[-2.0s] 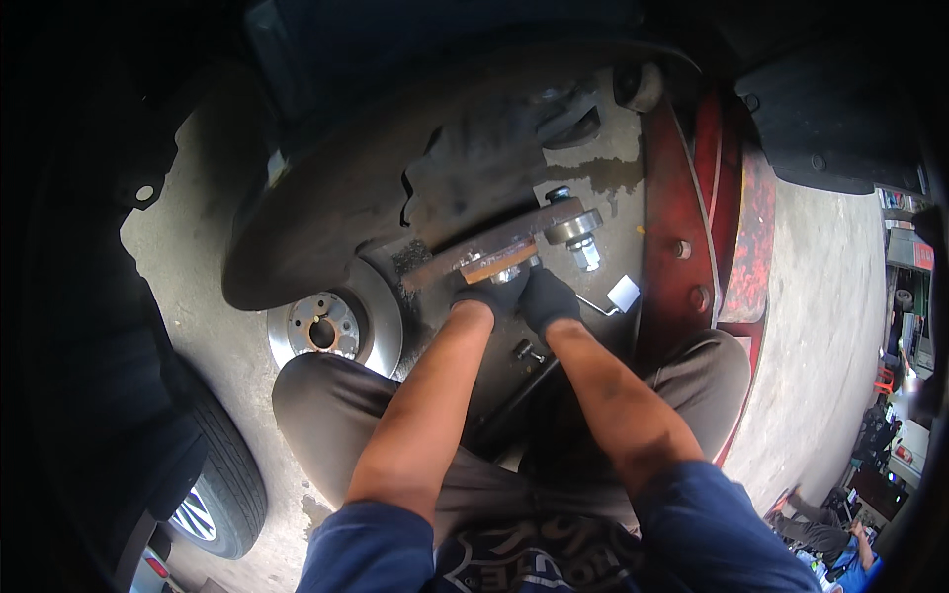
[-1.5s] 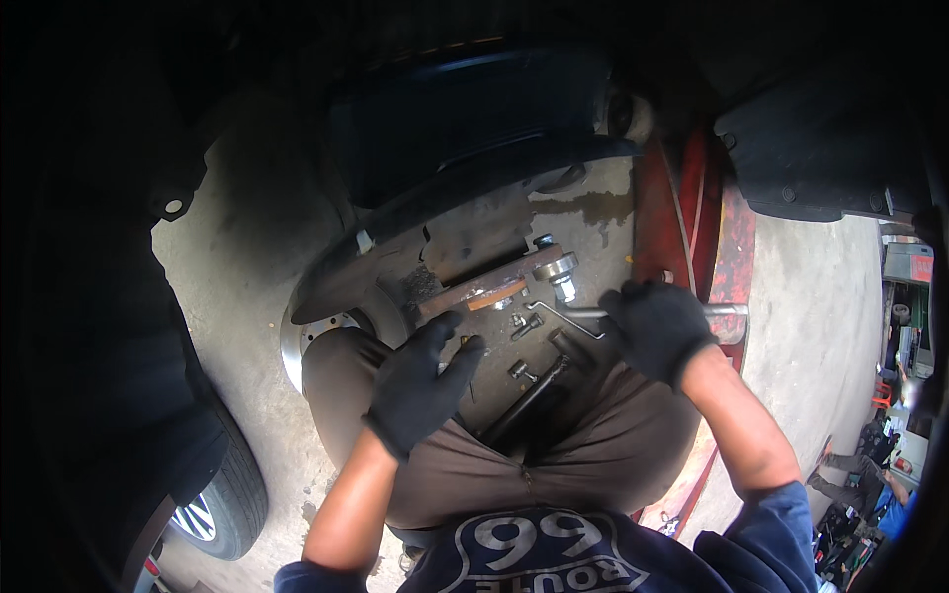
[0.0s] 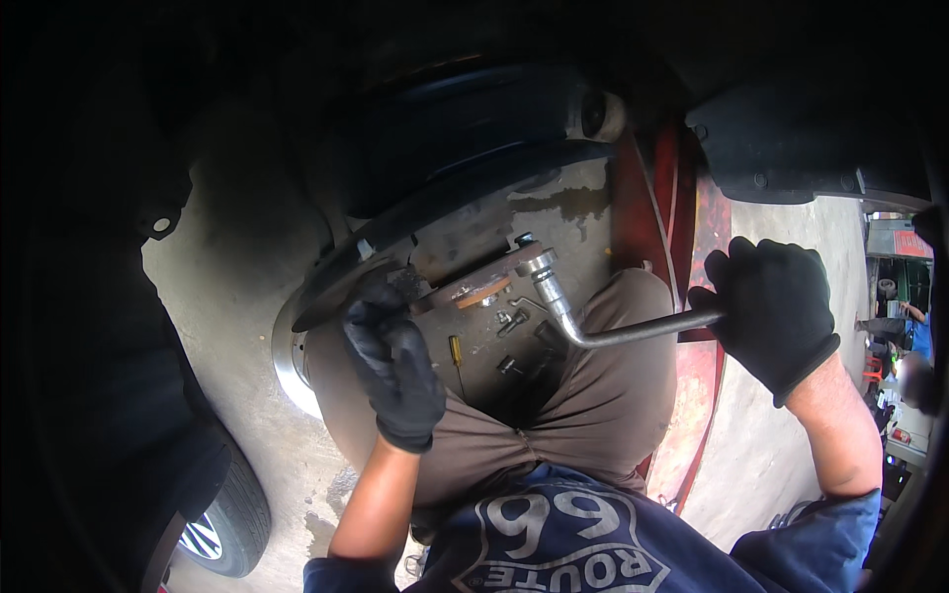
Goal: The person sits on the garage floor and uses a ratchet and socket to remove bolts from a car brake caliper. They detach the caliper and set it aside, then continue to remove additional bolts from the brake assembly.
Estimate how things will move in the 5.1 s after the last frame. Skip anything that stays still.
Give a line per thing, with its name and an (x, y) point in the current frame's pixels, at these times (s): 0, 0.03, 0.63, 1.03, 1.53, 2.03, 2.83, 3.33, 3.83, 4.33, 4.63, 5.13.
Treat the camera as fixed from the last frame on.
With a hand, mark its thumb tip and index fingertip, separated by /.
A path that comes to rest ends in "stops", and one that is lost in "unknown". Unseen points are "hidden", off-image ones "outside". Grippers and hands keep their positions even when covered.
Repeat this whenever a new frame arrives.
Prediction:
L-shaped chrome socket wrench: (630, 334) (631, 333) (634, 334) (634, 340) (611, 326) (618, 318) (628, 317) (628, 317) (628, 315) (627, 312) (626, 320) (629, 331)
rusty wheel hub flange: (477, 282) (477, 282) (495, 269) (499, 270) (504, 270) (490, 268) (484, 267) (475, 274) (474, 275) (482, 273) (481, 275) (480, 291)
left hand: (437, 311)/(408, 277) (419, 312)/(398, 284) (510, 280)/(456, 269) (500, 328)/(465, 290) (478, 276)/(446, 266) (456, 270)/(437, 257) (433, 272)/(434, 252) (415, 283)/(421, 257) (411, 324)/(396, 297) (454, 295)/(436, 290) (451, 301)/(437, 305) (447, 325)/(430, 314)
right hand: (709, 298)/(729, 288) (708, 297)/(728, 288) (718, 322)/(741, 309) (703, 319)/(712, 307) (665, 295)/(685, 281) (678, 283)/(686, 260) (458, 368)/(455, 358) (470, 373)/(462, 339) (659, 370)/(661, 300) (682, 303)/(685, 271) (682, 311)/(693, 292) (700, 325)/(711, 316)

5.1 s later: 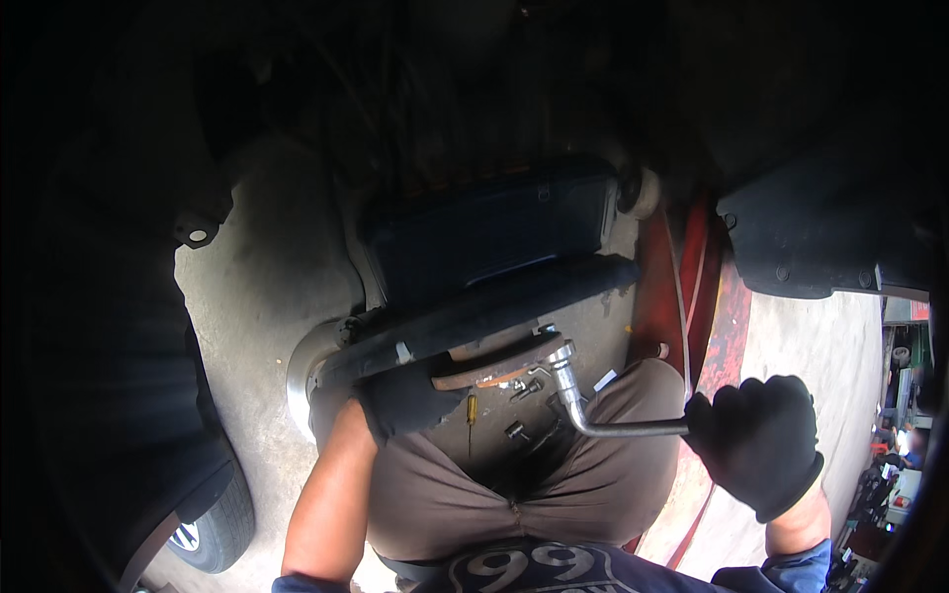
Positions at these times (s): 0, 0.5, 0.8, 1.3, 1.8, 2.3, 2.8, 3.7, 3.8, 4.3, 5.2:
L-shaped chrome socket wrench: (635, 428) (637, 424) (644, 428) (639, 425) (639, 419) (622, 398) (712, 416) (596, 394) (602, 392) (597, 404) (586, 395)
rusty wheel hub flange: (500, 368) (502, 382) (494, 361) (542, 348) (539, 349) (536, 350) (533, 351) (539, 346) (536, 349) (519, 359) (517, 360)
large dark impact socket: (515, 430) (515, 430) (515, 430) (515, 430) (515, 430) (515, 430) (515, 430) (515, 430) (515, 430) (515, 430) (563, 372)
left hand: (464, 396)/(448, 381) (454, 394)/(461, 368) (454, 388)/(432, 358) (536, 358)/(514, 326) (539, 379)/(530, 332) (546, 362)/(532, 325) (541, 338)/(520, 327) (513, 342)/(501, 326) (503, 344)/(494, 323) (484, 341)/(469, 321) (478, 356)/(470, 320)
right hand: (703, 425)/(714, 418) (691, 421)/(709, 397) (702, 413)/(720, 382) (717, 416)/(734, 409) (704, 426)/(720, 418) (646, 384)/(662, 372) (547, 404)/(575, 378) (531, 378)/(544, 367) (536, 376)/(549, 365) (543, 369)/(547, 358) (502, 425)/(506, 419)

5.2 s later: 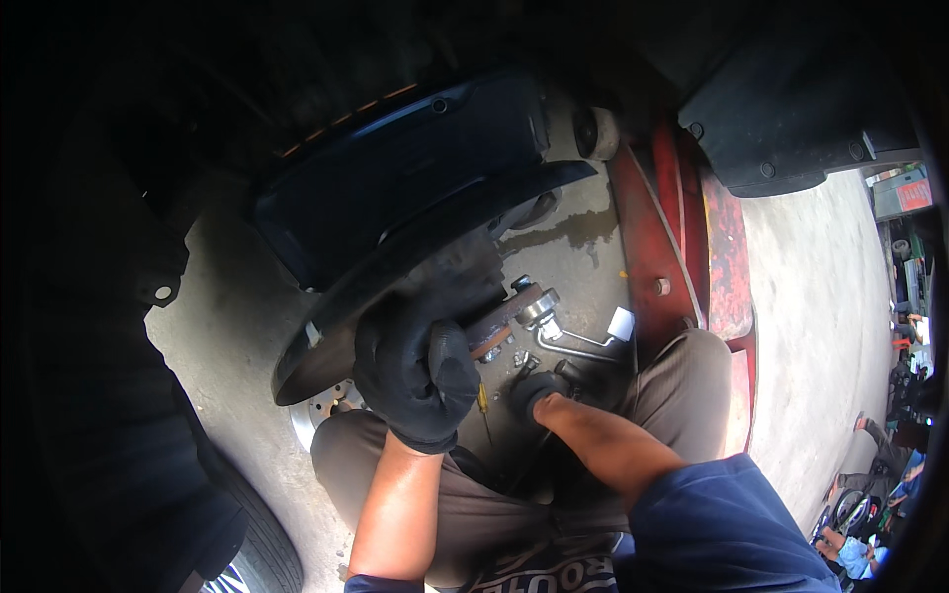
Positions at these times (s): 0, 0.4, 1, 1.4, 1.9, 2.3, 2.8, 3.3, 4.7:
rusty wheel hub flange: (491, 326) (494, 325) (503, 349) (496, 355) (485, 363) (474, 359) (456, 362) (481, 348) (488, 358)
large dark impact socket: (561, 332) (581, 277) (567, 290) (577, 298) (589, 307) (591, 331) (622, 312) hidden hidden
left hand: (443, 332)/(427, 295) (460, 344)/(440, 324) (456, 370)/(439, 353) (459, 366)/(431, 344) (459, 355)/(411, 330) (401, 369)/(405, 329) (433, 378)/(413, 349) (442, 378)/(439, 374) (452, 353)/(452, 338)
right hand: (518, 405)/(521, 399) (579, 310)/(573, 288) (578, 268)/(561, 247) (539, 314)/(547, 332) (541, 323)/(562, 323) (527, 353)/(556, 332) (559, 315)/(564, 293) (541, 322)/(537, 338) (524, 358)/(533, 340)

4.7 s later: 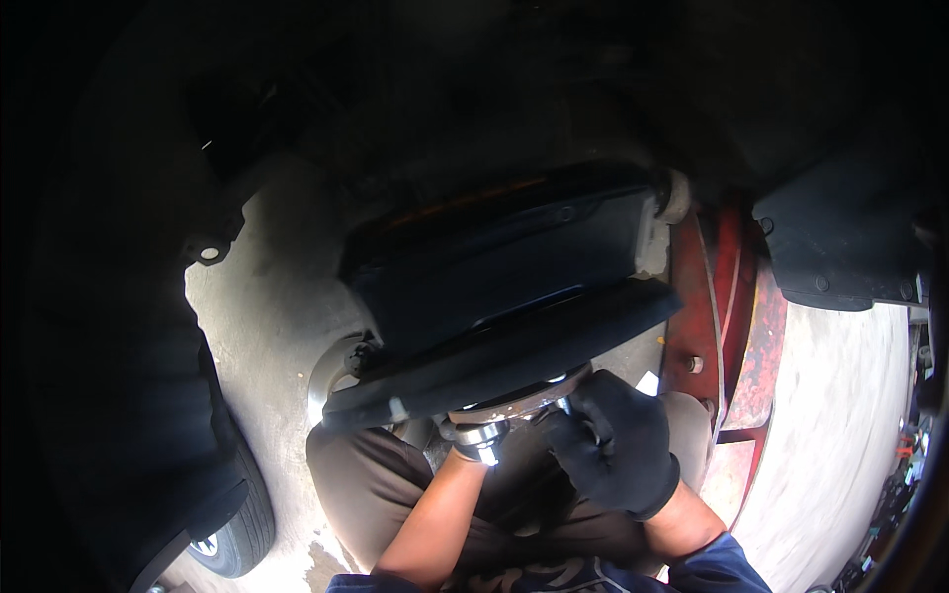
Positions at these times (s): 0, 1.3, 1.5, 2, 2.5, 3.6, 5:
rusty wheel hub flange: (519, 402) (532, 383) (532, 384) (529, 377) (537, 372) (533, 378) (526, 395)
large dark impact socket: hidden (603, 332) (603, 338) (589, 345) (600, 340) (571, 350) (564, 363)
left hand: (483, 383)/(486, 367) (493, 397)/(481, 370) (494, 392)/(491, 373) (507, 388)/(496, 368) (519, 401)/(503, 369) (482, 421)/(466, 387) (517, 415)/(497, 381)
right hand: (559, 422)/(571, 408) (593, 365)/(582, 321) (593, 366)/(584, 320) (575, 369)/(570, 315) (590, 374)/(583, 322) (599, 373)/(577, 328) (590, 369)/(574, 334)

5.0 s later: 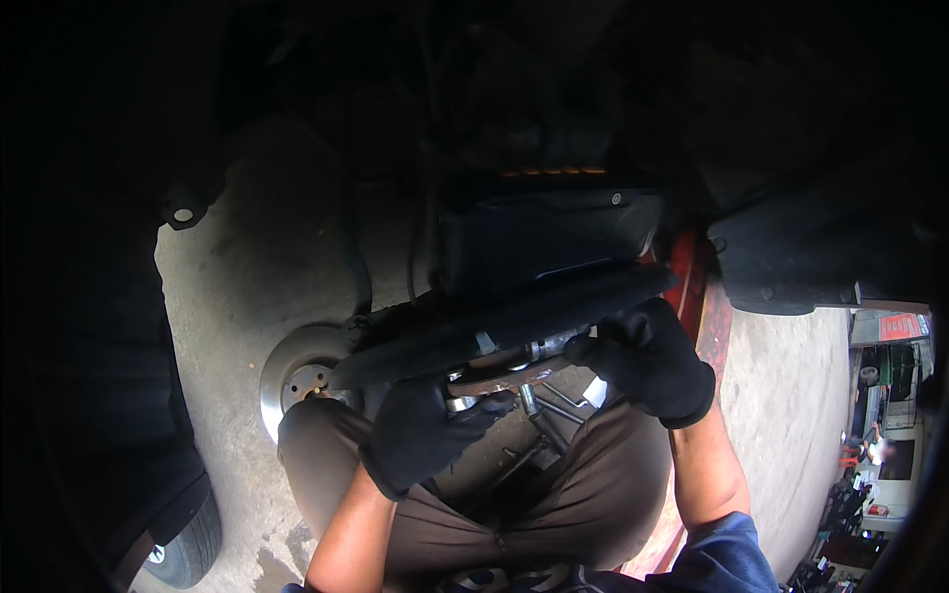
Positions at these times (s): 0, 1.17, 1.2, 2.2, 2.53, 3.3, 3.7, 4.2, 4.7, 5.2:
rusty wheel hub flange: (512, 378) (503, 390) (502, 390) (488, 380) (496, 378) (495, 381) (483, 375) (500, 367) (503, 361) (488, 365)
large dark impact socket: (555, 344) (541, 362) (541, 361) (521, 349) (527, 350) (526, 352) (513, 343) (516, 341) (538, 337) (465, 340)
left hand: (505, 396)/(481, 366) (491, 414)/(470, 380) (488, 416)/(469, 385) (478, 410)/(464, 380) (487, 407)/(466, 380) (488, 396)/(481, 374) (469, 411)/(470, 395) (464, 365)/(483, 392) (472, 368)/(482, 395) (428, 369)/(454, 404)
right hand: (579, 349)/(564, 318) (575, 375)/(581, 348) (575, 376)/(581, 349) (563, 354)/(553, 334) (578, 344)/(565, 311) (574, 364)/(532, 332) (557, 365)/(535, 334) (557, 364)/(537, 333) (574, 344)/(554, 307) (576, 355)/(573, 327)

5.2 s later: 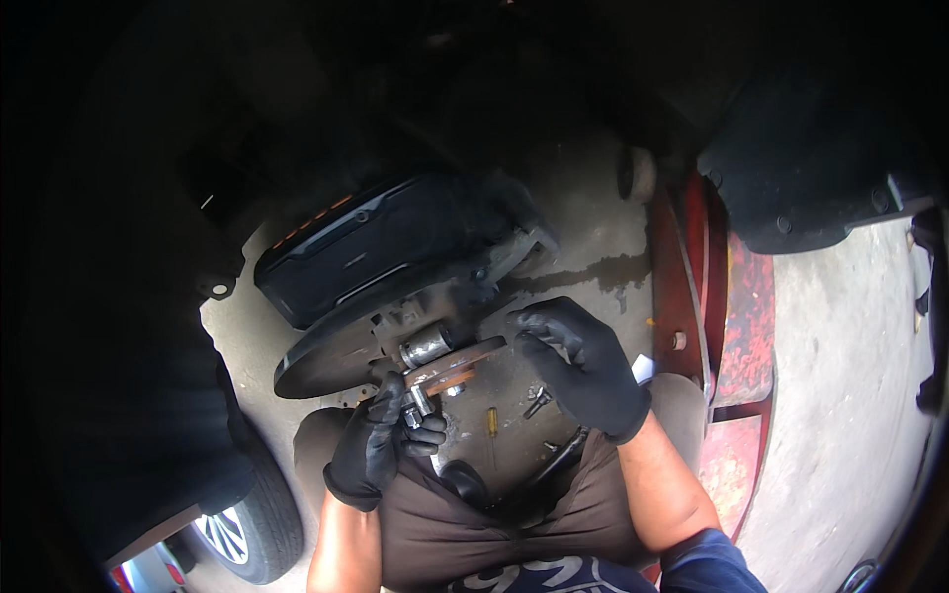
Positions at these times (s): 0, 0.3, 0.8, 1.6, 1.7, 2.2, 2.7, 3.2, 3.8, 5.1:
rusty wheel hub flange: (452, 366) (440, 367) (450, 356) (469, 353) (468, 353) (452, 364) (448, 364) (477, 363) (459, 364) (464, 366)
large dark impact socket: (426, 347) (414, 348) hidden hidden hidden (439, 339) stops
left hand: (387, 377)/(428, 404) (370, 373)/(422, 397) (442, 368)/(425, 313) (432, 368)/(428, 315) (431, 367)/(424, 314) (439, 374)/(429, 315) (392, 438)/(389, 399) (388, 382)/(427, 357) (374, 386)/(408, 361) (364, 373)/(407, 351)
right hand: (526, 348)/(515, 319) (483, 358)/(475, 319) (460, 356)/(456, 335) (513, 317)/(511, 301) (513, 324)/(508, 299) (471, 357)/(460, 337) (491, 349)/(473, 305) (464, 451)/(474, 431) (586, 366)/(605, 339) (578, 329)/(581, 317)

